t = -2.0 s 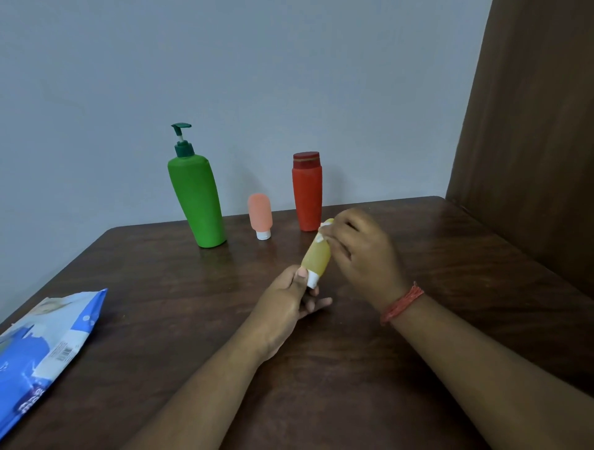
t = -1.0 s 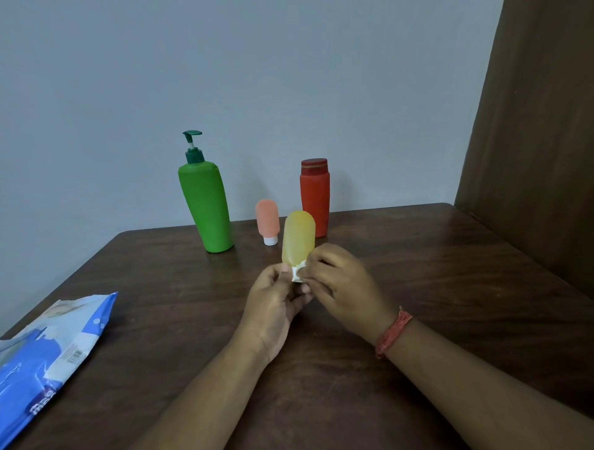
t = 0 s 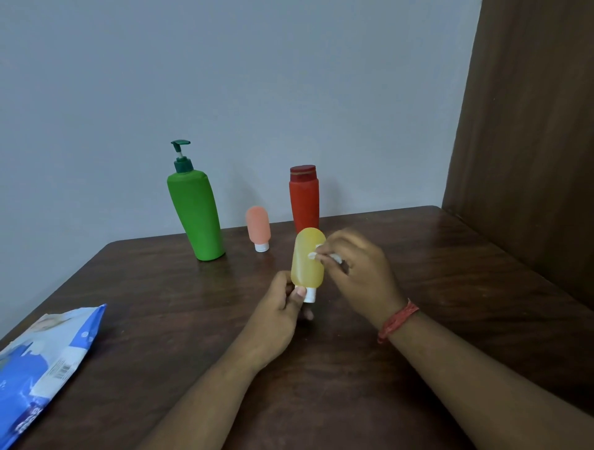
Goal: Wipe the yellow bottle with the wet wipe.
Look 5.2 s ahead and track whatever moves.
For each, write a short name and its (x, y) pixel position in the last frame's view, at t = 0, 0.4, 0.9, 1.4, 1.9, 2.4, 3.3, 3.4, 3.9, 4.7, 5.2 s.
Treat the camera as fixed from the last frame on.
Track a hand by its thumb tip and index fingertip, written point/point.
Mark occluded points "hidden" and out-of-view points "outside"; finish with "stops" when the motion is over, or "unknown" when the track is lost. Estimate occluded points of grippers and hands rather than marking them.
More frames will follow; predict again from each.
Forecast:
small yellow bottle with white cap: (308, 263) (322, 271) (304, 258) (294, 253) (307, 263) (291, 251) (309, 261) (300, 254) (285, 252) (299, 259) (318, 268)
white wet wipe: (323, 254) (333, 241) (299, 277) (310, 271) (319, 259) (302, 277) (335, 240) (322, 255) (307, 272) (312, 260) (326, 238)
left hand: (303, 284)/(309, 284) (314, 292)/(314, 291) (300, 282)/(302, 284) (289, 274)/(295, 282) (302, 284)/(305, 286) (285, 272)/(293, 278) (300, 281)/(310, 286) (292, 275)/(304, 284) (286, 277)/(302, 276) (296, 277)/(304, 285) (306, 278)/(312, 290)
right hand: (319, 254)/(319, 253) (333, 239)/(330, 237) (306, 279)/(302, 277) (310, 273)/(308, 271) (319, 256)/(317, 255) (305, 279)/(302, 278) (327, 243)/(326, 239) (318, 254)/(316, 249) (302, 278)/(299, 274) (314, 262)/(307, 260) (333, 235)/(326, 233)

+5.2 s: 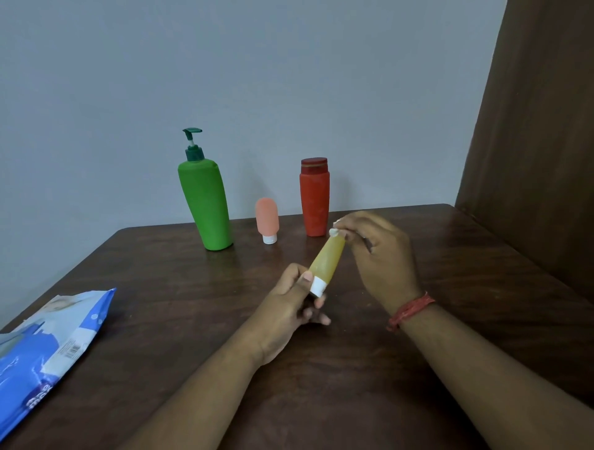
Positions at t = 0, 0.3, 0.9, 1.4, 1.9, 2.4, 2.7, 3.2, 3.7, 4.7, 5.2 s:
small yellow bottle with white cap: (327, 262) (323, 256) (308, 240) (277, 242) (276, 243) (274, 243) (288, 249) (293, 244) (293, 252) (360, 216) (365, 209)
white wet wipe: (336, 231) (346, 235) (324, 264) (311, 267) (314, 274) (312, 276) (328, 260) (321, 274) (324, 280) (415, 229) (414, 229)
left hand: (313, 271)/(319, 283) (307, 269)/(315, 279) (292, 258)/(311, 265) (299, 260)/(307, 255) (305, 265)/(306, 256) (300, 263)/(303, 256) (305, 272)/(309, 256) (296, 269)/(294, 260) (313, 276)/(302, 259) (363, 231)/(352, 229) (367, 224)/(356, 220)
right hand: (343, 229)/(336, 227) (350, 226)/(341, 222) (323, 249)/(317, 248) (310, 259)/(305, 258) (312, 273)/(303, 267) (309, 272)/(302, 272) (331, 249)/(327, 251) (314, 265)/(314, 267) (317, 267)/(318, 270) (421, 217)/(422, 221) (421, 218)/(422, 219)

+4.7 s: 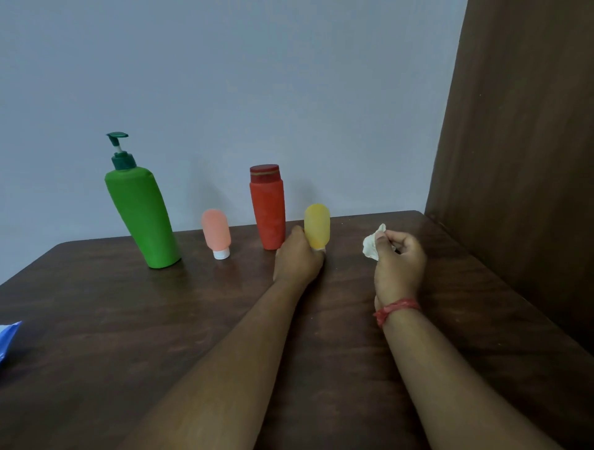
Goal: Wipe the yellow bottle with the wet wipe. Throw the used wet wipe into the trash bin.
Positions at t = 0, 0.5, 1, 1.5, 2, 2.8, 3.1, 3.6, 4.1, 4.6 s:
small yellow bottle with white cap: (317, 228) (325, 219) stops
white wet wipe: (373, 243) (373, 243) (370, 242) (352, 250) (280, 330) (230, 280) (206, 309) (173, 332) (14, 330) outside
left hand: (322, 245)/(310, 242) (329, 235)/(316, 231) (328, 233)/(315, 231) (313, 267)/(302, 261) (256, 343)/(231, 298) (228, 292)/(220, 262) (201, 327)/(205, 298) (147, 337)/(151, 334) outside outside
right hand: (380, 230)/(380, 234) (380, 230)/(381, 232) (377, 229)/(378, 233) (357, 239)/(357, 242) (281, 319)/(277, 327) (234, 273)/(231, 273) (216, 302)/(207, 301) (215, 316)/(208, 322) (79, 318)/(51, 303) outside

